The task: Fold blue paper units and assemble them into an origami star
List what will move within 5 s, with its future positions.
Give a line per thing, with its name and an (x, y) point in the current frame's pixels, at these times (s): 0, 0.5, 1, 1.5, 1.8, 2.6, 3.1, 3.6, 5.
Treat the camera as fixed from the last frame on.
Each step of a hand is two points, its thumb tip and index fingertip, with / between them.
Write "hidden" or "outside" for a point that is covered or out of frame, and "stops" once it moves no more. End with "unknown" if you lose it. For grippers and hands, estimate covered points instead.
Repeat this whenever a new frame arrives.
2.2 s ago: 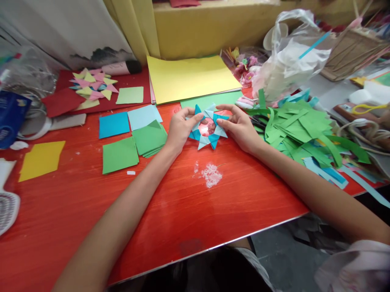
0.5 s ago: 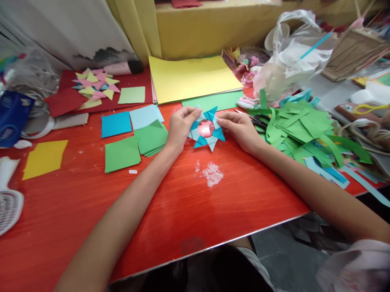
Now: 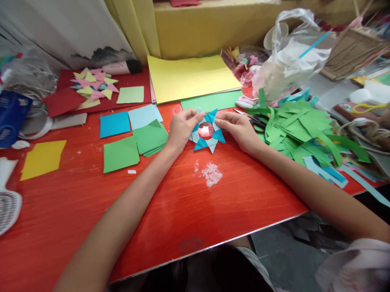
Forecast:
blue origami star ring: (206, 131) (209, 132) (207, 127) (207, 137) (203, 127) (143, 71) (84, 82) (97, 84) (92, 83)
left hand: (207, 112)/(202, 119) (207, 116)/(204, 120) (203, 110)/(201, 112) (212, 121)/(207, 126) (202, 110)/(200, 113) (121, 68)/(124, 72) (67, 78)/(72, 80) (97, 98)/(104, 92) (91, 95)/(90, 90)
right hand: (216, 122)/(216, 127) (216, 121)/(215, 131) (215, 120)/(212, 122) (212, 129)/(211, 130) (216, 120)/(215, 116) (223, 111)/(218, 113) (222, 114)/(217, 117) (221, 119)/(217, 122) (216, 120)/(216, 128)

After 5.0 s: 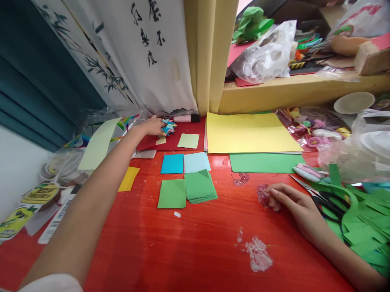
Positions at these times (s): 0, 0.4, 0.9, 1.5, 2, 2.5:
left hand: (163, 135)/(162, 130) (163, 133)/(162, 129) (163, 135)/(162, 130) (164, 130)/(164, 124) (164, 123)/(164, 121) (164, 134)/(165, 130)

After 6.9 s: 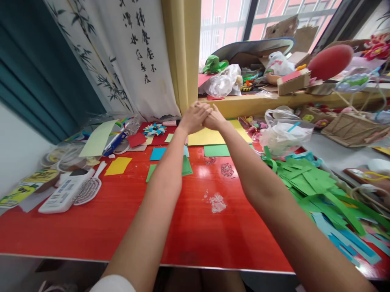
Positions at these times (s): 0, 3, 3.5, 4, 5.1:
blue origami star ring: (155, 129) hidden (155, 116) hidden (154, 125)
stack of pink and yellow origami stars: (155, 131) hidden (157, 117) hidden (155, 128)
left hand: (204, 123)/(210, 111) (155, 133)/(154, 131) (160, 137)/(160, 134) (155, 141)/(161, 139) (152, 135)/(158, 134)

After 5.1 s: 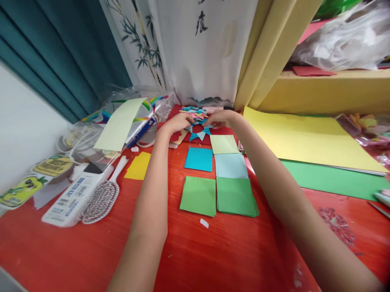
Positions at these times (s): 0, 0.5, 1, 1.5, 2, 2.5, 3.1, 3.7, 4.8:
blue origami star ring: (193, 111) (193, 111) (195, 113) (203, 109) stops
blue origami star ring: (199, 131) (202, 127) (224, 116) (248, 44) hidden hidden hidden hidden hidden
left hand: (189, 126)/(195, 124) (192, 124)/(196, 124) (183, 109)/(187, 109) (243, 58)/(242, 70) unknown
right hand: (201, 127)/(207, 121) (204, 121)/(206, 116) (227, 108)/(226, 103) (279, 32)/(280, 20) unknown

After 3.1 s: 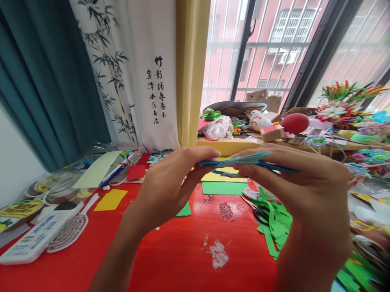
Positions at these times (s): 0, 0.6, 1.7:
blue origami star ring: (241, 165) (234, 164) (201, 167)
left hand: (209, 169)/(221, 155) (202, 165)/(216, 151) (198, 152)/(194, 160)
right hand: (237, 172)/(235, 161) (229, 163)/(230, 166) (201, 155)/(199, 166)

